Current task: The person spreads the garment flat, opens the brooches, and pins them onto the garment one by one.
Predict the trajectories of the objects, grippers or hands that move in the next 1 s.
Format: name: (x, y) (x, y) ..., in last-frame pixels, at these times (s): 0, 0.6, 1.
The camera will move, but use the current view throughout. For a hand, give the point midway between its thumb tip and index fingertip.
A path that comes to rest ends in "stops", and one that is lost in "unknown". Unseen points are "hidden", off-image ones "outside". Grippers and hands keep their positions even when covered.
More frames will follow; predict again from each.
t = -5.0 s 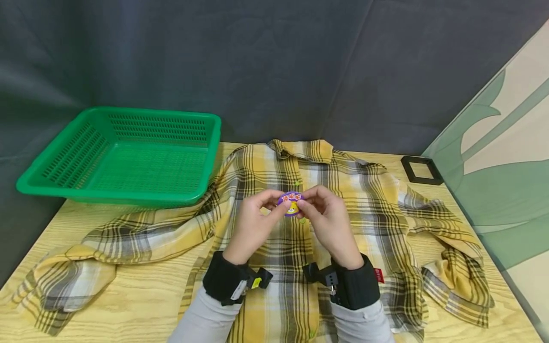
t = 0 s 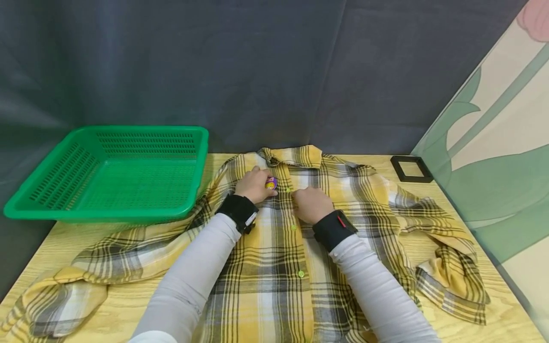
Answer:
right hand: (297, 206) (297, 203) (284, 182)

